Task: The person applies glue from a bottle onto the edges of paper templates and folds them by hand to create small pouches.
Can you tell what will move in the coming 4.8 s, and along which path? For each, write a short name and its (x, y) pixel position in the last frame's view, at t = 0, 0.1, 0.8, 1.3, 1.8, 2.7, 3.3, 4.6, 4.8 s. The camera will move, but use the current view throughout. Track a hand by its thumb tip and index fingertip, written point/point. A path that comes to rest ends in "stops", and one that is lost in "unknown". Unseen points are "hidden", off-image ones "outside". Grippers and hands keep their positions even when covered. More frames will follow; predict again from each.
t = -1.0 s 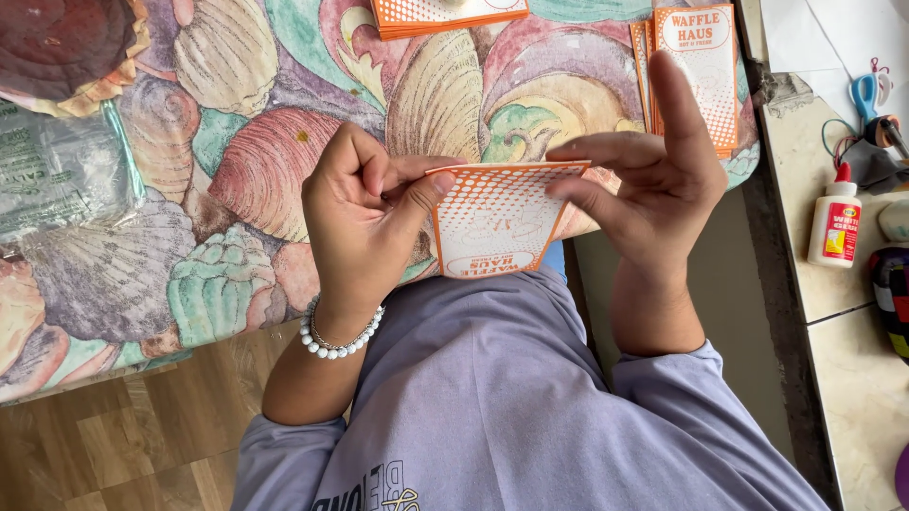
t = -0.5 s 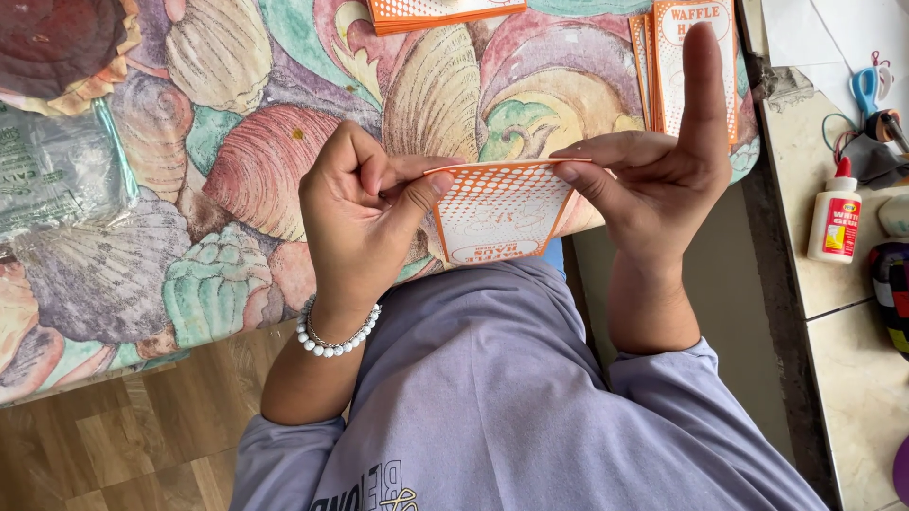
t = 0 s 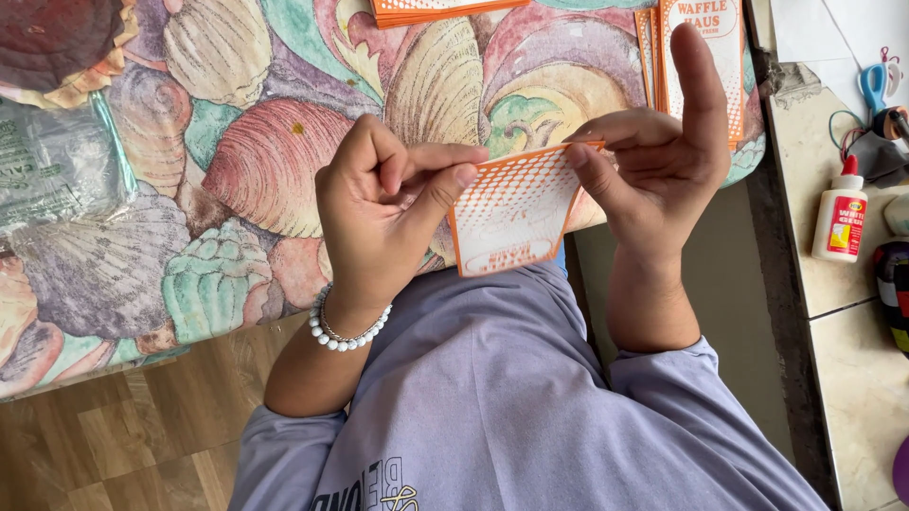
orange and white Waffle Haus paper pouch: (514, 207) (514, 199) (480, 193) (500, 172) (480, 140) (502, 149) (509, 165) (473, 163) (470, 158)
left hand: (470, 164)/(399, 186) (464, 157)/(393, 189) (457, 172)/(398, 206) (389, 162)/(314, 183) (373, 146)/(311, 173) (395, 139)/(331, 142) (399, 145)/(339, 145) (371, 126)/(327, 134) (377, 119)/(350, 125)
right hand: (570, 149)/(691, 41) (572, 146)/(692, 46) (503, 153)/(524, 118) (581, 112)/(702, 22) (545, 171)/(675, 27) (602, 109)/(714, 29) (614, 109)/(745, 35) (600, 98)/(710, 9) (535, 139)/(597, 27)

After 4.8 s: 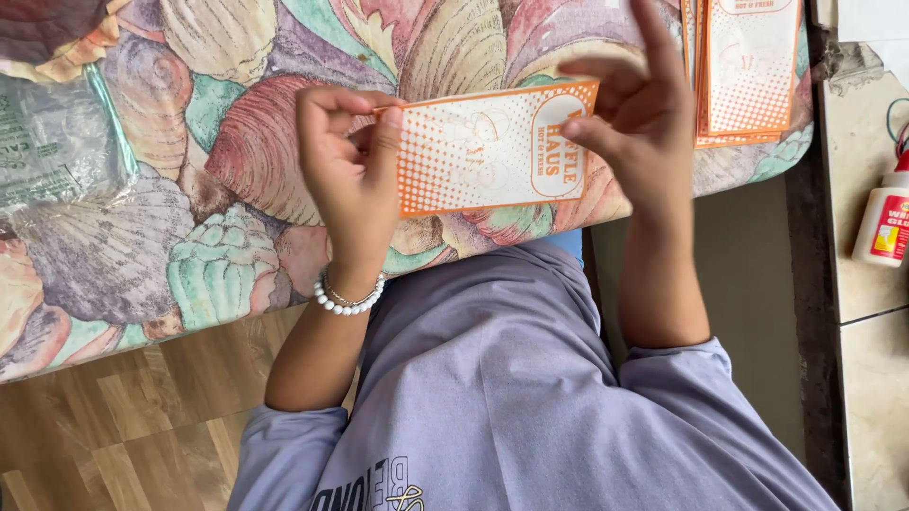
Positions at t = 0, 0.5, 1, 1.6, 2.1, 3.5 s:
orange and white Waffle Haus paper pouch: (490, 149) (494, 157) (487, 157) (499, 157) (502, 159) (501, 174)
left hand: (391, 106)/(361, 112) (466, 203)/(452, 197) (466, 213)/(434, 183) (435, 212)/(427, 140) (453, 190)/(427, 122) (423, 206)/(432, 200)
right hand: (561, 128)/(639, 2) (508, 149)/(516, 84) (489, 184)/(498, 106) (546, 160)/(557, 84) (553, 157)/(562, 85) (585, 190)/(690, 129)

